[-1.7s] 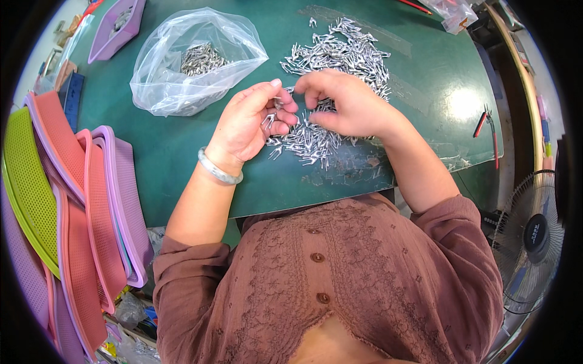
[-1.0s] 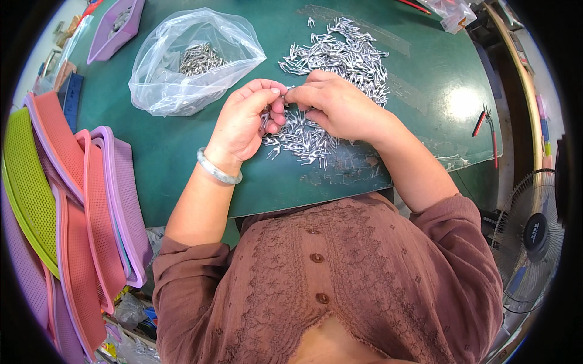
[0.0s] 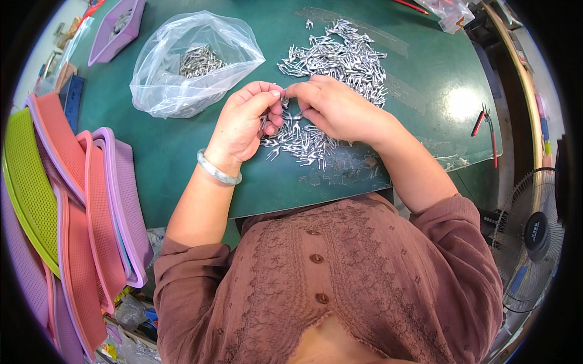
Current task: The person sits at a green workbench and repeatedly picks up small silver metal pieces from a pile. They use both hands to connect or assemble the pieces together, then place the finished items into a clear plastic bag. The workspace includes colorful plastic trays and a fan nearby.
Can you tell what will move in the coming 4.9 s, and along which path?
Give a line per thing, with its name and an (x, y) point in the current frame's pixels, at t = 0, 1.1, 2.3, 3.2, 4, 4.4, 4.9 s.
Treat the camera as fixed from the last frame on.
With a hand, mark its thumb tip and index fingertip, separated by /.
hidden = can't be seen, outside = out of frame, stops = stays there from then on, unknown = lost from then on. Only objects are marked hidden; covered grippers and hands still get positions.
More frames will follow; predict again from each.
handful of silver metal pieces: (265, 121) (275, 115) (258, 110) hidden hidden (266, 117) (271, 112)
left hand: (275, 92)/(282, 94) (280, 90)/(284, 92) (259, 81)/(270, 85) (277, 90)/(279, 95) (279, 90)/(279, 98) (274, 87)/(276, 90) (269, 79)/(289, 89)
right hand: (308, 109)/(292, 95) (304, 99)/(290, 78) (300, 95)/(281, 77) (306, 89)/(292, 70) (301, 102)/(286, 74) (308, 104)/(286, 86) (300, 98)/(287, 79)

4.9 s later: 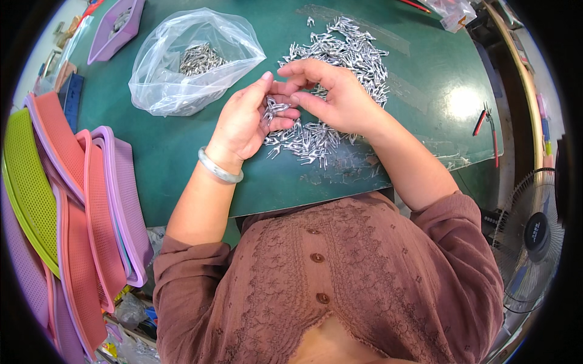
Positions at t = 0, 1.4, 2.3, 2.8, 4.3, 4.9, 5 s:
handful of silver metal pieces: (271, 110) (276, 117) (267, 113) (275, 119) (273, 105) (281, 121) (281, 121)
left hand: (270, 76)/(289, 87) (288, 93)/(294, 101) (271, 92)/(270, 95) (286, 94)/(290, 98) (270, 86)/(282, 83) (294, 99)/(296, 101) (294, 98)/(295, 101)
right hand: (301, 96)/(287, 76) (308, 84)/(296, 61) (321, 93)/(301, 81) (310, 93)/(294, 71) (326, 100)/(300, 86) (305, 94)/(291, 65) (304, 89)/(293, 63)

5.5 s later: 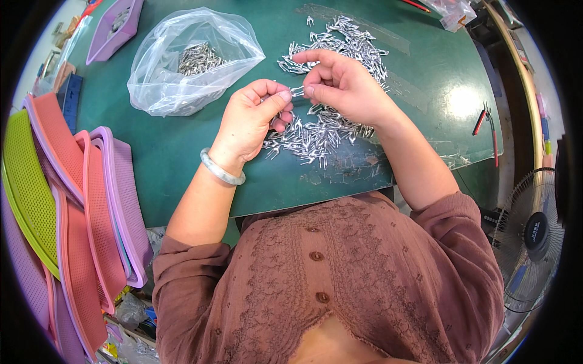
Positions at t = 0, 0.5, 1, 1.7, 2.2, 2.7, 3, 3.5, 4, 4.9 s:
handful of silver metal pieces: (275, 118) (268, 99) (274, 111) (271, 113) (272, 113) (273, 113) (273, 114) (276, 115) (273, 115) (273, 111)
left hand: (288, 93)/(289, 94) (287, 97)/(286, 87) (287, 98)/(290, 87) (277, 95)/(284, 90) (276, 93)/(285, 89) unknown
right hand: (308, 92)/(296, 65) (311, 89)/(299, 53) (312, 86)/(295, 53) (313, 100)/(295, 77) (312, 102)/(292, 81) (316, 98)/(294, 78) (309, 95)/(289, 73) (305, 92)/(291, 66) stops

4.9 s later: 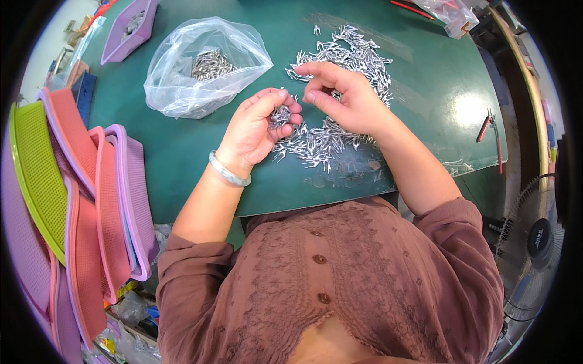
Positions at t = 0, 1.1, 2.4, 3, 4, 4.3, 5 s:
clear plastic bag of metal pieces: (205, 68) (211, 74) (180, 81) stops
left hand: (282, 93)/(289, 99) (224, 70)/(213, 63) (271, 127)/(265, 101) (316, 140)/(306, 109) (307, 92)/(311, 87) (308, 88)/(314, 85) (304, 79)/(311, 86)
right hand: (310, 96)/(300, 72) (303, 117)/(299, 96) (344, 119)/(333, 104) (343, 109)/(324, 99) (340, 92)/(321, 70) (344, 103)/(318, 83) (323, 77)/(309, 50)

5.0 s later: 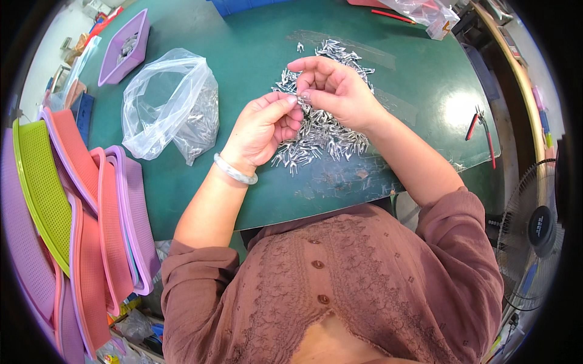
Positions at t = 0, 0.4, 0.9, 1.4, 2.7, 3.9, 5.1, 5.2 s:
handful of silver metal pieces: (297, 100) (289, 98) (287, 104) (294, 115) (298, 118) (298, 115) (288, 114) (288, 115)
left hand: (288, 97)/(294, 104) (288, 95)/(289, 100) (284, 95)/(293, 99) (290, 98)/(299, 98) (302, 107)/(303, 111) (299, 105)/(301, 109) (289, 102)/(296, 98) (288, 101)/(296, 97)
right hand: (304, 93)/(290, 68) (315, 93)/(302, 74) (312, 99)/(304, 74) (315, 95)/(305, 74) (311, 103)/(300, 80) (314, 109)/(300, 83) (324, 107)/(304, 92) (324, 110)/(303, 96)

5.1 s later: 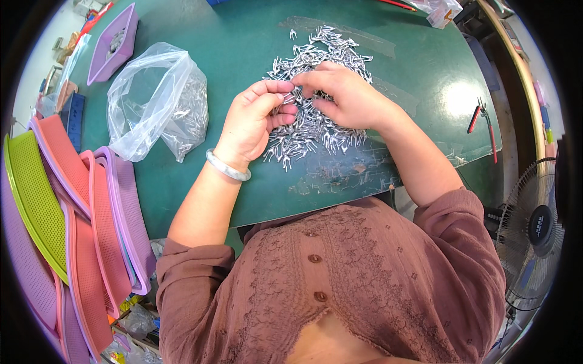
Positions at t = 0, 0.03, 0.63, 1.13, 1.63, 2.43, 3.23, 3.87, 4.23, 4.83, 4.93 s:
handful of silver metal pieces: (281, 106) (281, 106) (277, 120) (284, 124) (284, 123) (282, 111) (274, 111) stops
left hand: (281, 92)/(290, 88) (280, 91)/(289, 87) (291, 99)/(295, 96) (299, 101)/(300, 104) (296, 104)/(298, 108) (280, 90)/(296, 90) (277, 87)/(286, 92) (279, 90)/(284, 92) (283, 90)/(288, 92) stops
right hand: (319, 97)/(298, 82) (320, 100)/(297, 85) (311, 91)/(298, 71) (307, 91)/(296, 71) (310, 87)/(300, 72) (310, 88)/(300, 64) (314, 77)/(300, 58) (313, 73)/(304, 56) (306, 85)/(299, 64) (307, 91)/(298, 67) (308, 93)/(297, 68)

